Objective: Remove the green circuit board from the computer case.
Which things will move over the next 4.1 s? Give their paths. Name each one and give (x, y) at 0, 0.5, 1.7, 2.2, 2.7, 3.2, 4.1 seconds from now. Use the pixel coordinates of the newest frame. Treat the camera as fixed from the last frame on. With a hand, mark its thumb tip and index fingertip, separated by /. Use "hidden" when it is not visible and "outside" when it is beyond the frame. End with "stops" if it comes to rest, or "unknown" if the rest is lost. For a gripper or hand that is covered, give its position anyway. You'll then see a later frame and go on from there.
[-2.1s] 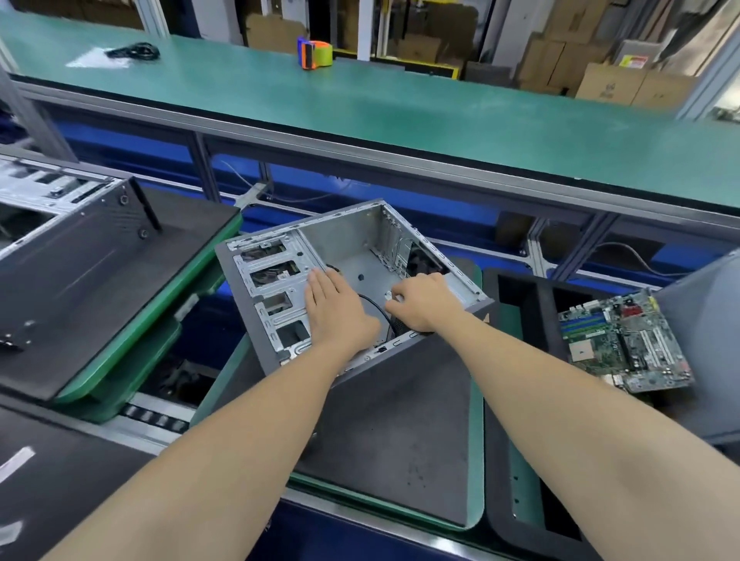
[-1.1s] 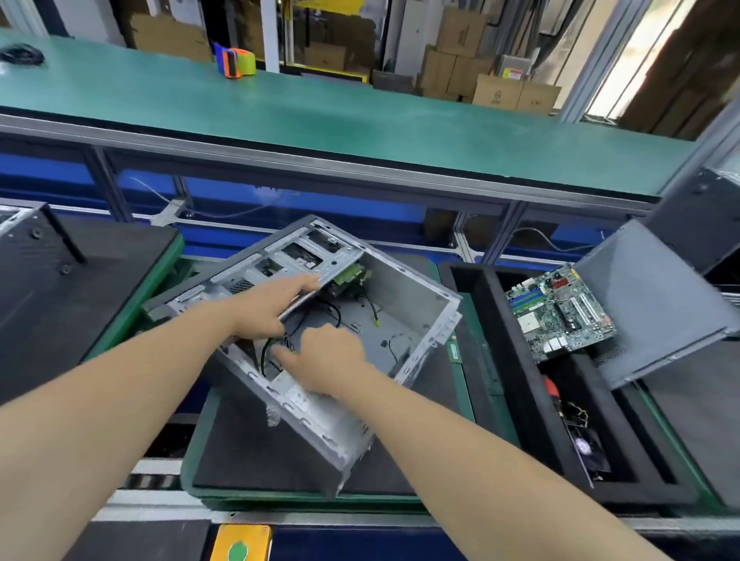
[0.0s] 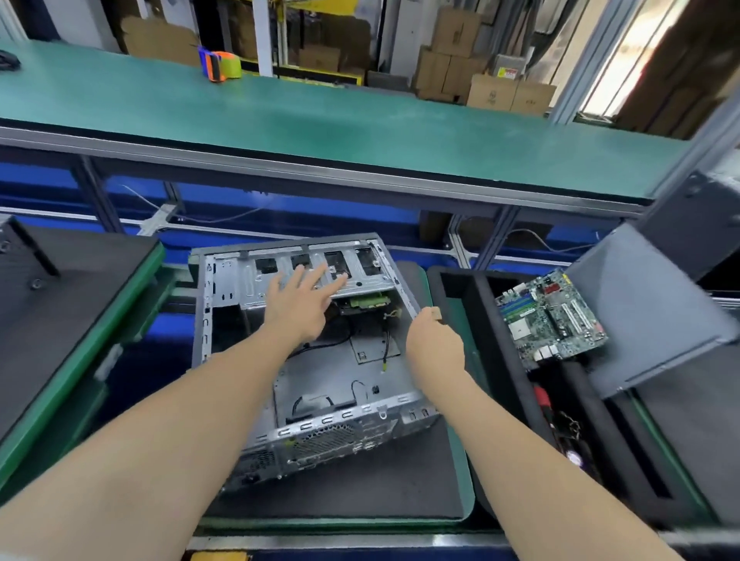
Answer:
open metal computer case: (314, 353) (330, 356) (317, 346) stops
green circuit board (drive): (369, 303) (369, 303) (369, 359) (474, 296) (541, 284) (501, 291) (489, 297)
left hand: (327, 293)/(343, 268) (338, 302)/(339, 277) (361, 323)/(371, 318) (427, 293)/(443, 278) (485, 296)/(510, 283) (469, 313)/(480, 302) (475, 323)/(483, 307)
right hand: (429, 334)/(432, 319) (367, 338)/(372, 350) (373, 346)/(374, 338) (475, 278)/(464, 296) (530, 278)/(528, 288) (492, 294)/(490, 293) (489, 299)/(495, 297)

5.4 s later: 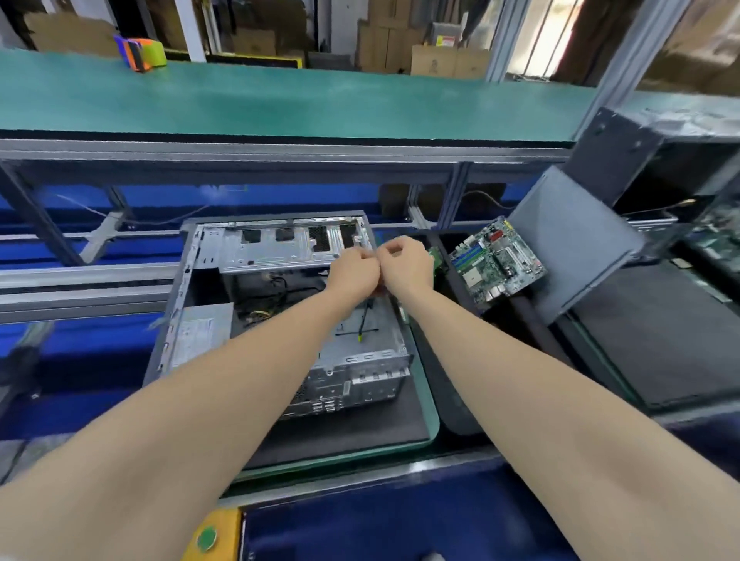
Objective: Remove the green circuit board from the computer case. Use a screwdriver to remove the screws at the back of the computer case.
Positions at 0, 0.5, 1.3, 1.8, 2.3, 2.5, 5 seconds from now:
red-handled screwdriver: (507, 350) (507, 350) (509, 338) (483, 235) (300, 175) (241, 163) outside
left hand: (375, 268)/(384, 272) (480, 347)/(493, 345) (530, 368)/(533, 375) (458, 290)/(457, 295) (284, 277)/(270, 281) (245, 287)/(242, 292) (208, 442)/(220, 426)
right hand: (384, 249)/(381, 250) (511, 338)/(504, 341) (513, 360)/(504, 352) (457, 266)/(463, 256) (287, 144)/(280, 160) (201, 136)/(213, 146) (206, 546)/(186, 539)

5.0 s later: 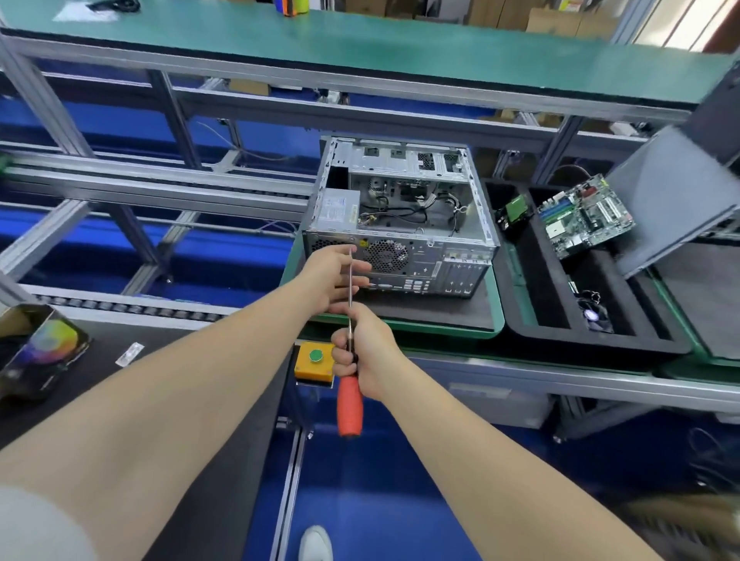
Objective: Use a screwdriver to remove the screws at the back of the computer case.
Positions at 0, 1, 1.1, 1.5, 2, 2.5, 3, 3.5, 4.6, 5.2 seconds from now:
red-handled screwdriver: (349, 364) (343, 351) (337, 343) (348, 351) (367, 347) (353, 344) (364, 356) (334, 346) (334, 354) (351, 349)
left hand: (353, 254)/(360, 247) (344, 253)/(359, 251) (345, 251)/(360, 251) (351, 213)/(349, 201) (362, 239)/(358, 211) (360, 247)/(357, 215) (363, 260)/(356, 215) (357, 252)/(357, 215) stops
right hand: (345, 314)/(330, 312) (340, 304)/(329, 308) (337, 294)/(323, 300) (340, 302)/(325, 296) (360, 299)/(361, 309) (343, 288)/(330, 283) (356, 311)/(360, 305) (335, 286)/(321, 282) (337, 298)/(321, 298) (343, 298)/(328, 290)

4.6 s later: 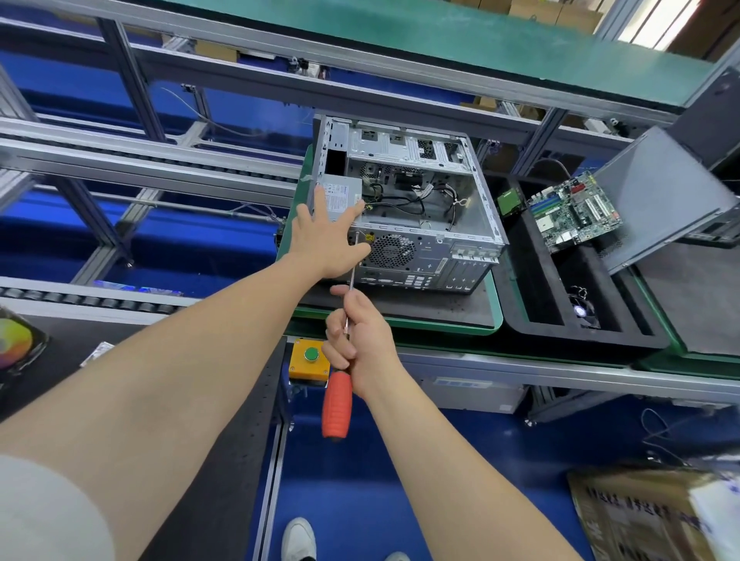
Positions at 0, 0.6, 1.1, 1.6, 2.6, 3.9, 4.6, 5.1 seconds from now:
red-handled screwdriver: (343, 359) (363, 353) (357, 360) (373, 352) (372, 350) (373, 359) (370, 355) (360, 362)
left hand: (364, 247)/(360, 204) (364, 245)/(360, 207) (367, 249)/(361, 207) (366, 240)/(359, 208) (366, 239)/(360, 207) (368, 243)/(360, 209) (338, 230)/(321, 225) (359, 235)/(366, 241)
right hand: (346, 298)/(329, 298) (354, 298)/(337, 289) (358, 307)/(350, 308) (356, 292)/(346, 283) (359, 289)/(348, 283) (368, 294)/(362, 295) (358, 283)/(345, 278) (357, 290)/(346, 289)

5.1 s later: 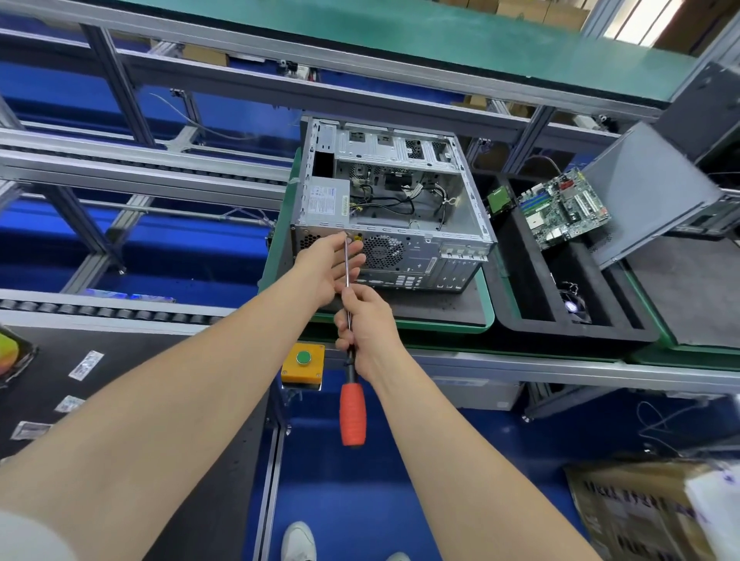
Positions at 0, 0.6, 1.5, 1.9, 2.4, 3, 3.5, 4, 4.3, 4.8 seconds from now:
red-handled screwdriver: (350, 364) (358, 372) (491, 328) (552, 327) (544, 294) (370, 266) (307, 333) (311, 356) (317, 360) (319, 361)
left hand: (347, 237)/(354, 243) (344, 248)/(355, 247) (496, 291)/(500, 297) (530, 294)/(534, 299) (547, 221)/(559, 240) (344, 179)/(350, 173) (292, 227)/(302, 215) (290, 246)/(296, 222) (303, 252)/(293, 219) (304, 253)/(294, 220)
right hand: (346, 292)/(335, 291) (346, 302)/(338, 301) (511, 276)/(490, 282) (569, 280)/(550, 288) (555, 240)/(539, 253) (354, 222)/(345, 224) (287, 293)/(282, 297) (293, 314)/(289, 322) (301, 318)/(301, 330) (304, 319)/(306, 333)

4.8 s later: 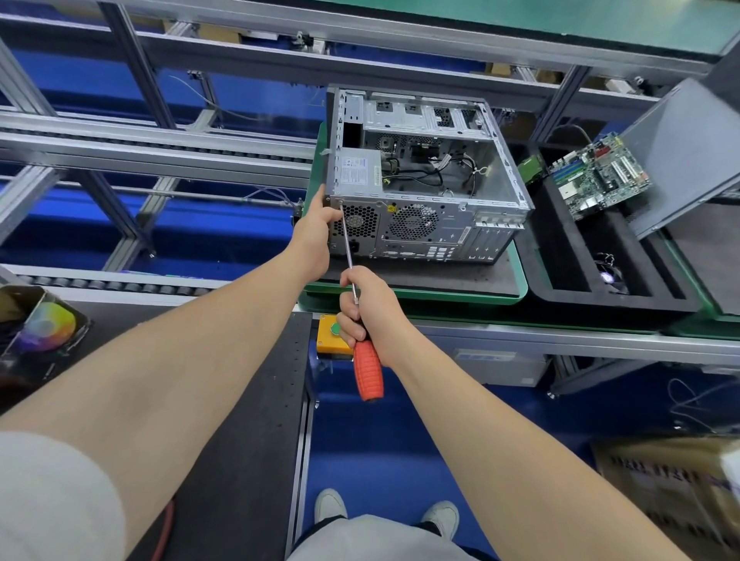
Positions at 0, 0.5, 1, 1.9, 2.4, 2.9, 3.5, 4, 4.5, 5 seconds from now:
red-handled screwdriver: (361, 326) (360, 326) (350, 333) (366, 329) (339, 320) (338, 321) (351, 328) (344, 320) (348, 323) (342, 321)
left hand: (339, 224)/(327, 192) (340, 223)/(328, 192) (351, 228)/(323, 185) (353, 236)/(322, 191) (344, 236)/(319, 190) (347, 224)/(321, 189) (351, 221)/(323, 197) (345, 206)/(347, 215) (342, 207)/(356, 215) (343, 211)/(357, 213)
right hand: (345, 286)/(348, 299) (344, 286)/(344, 297) (343, 273)/(341, 287) (351, 280)/(354, 275) (334, 264)/(322, 264) (338, 262)/(318, 269) (344, 268)/(335, 269) (341, 260)/(325, 267) (341, 264)/(329, 268) (338, 256)/(325, 266)

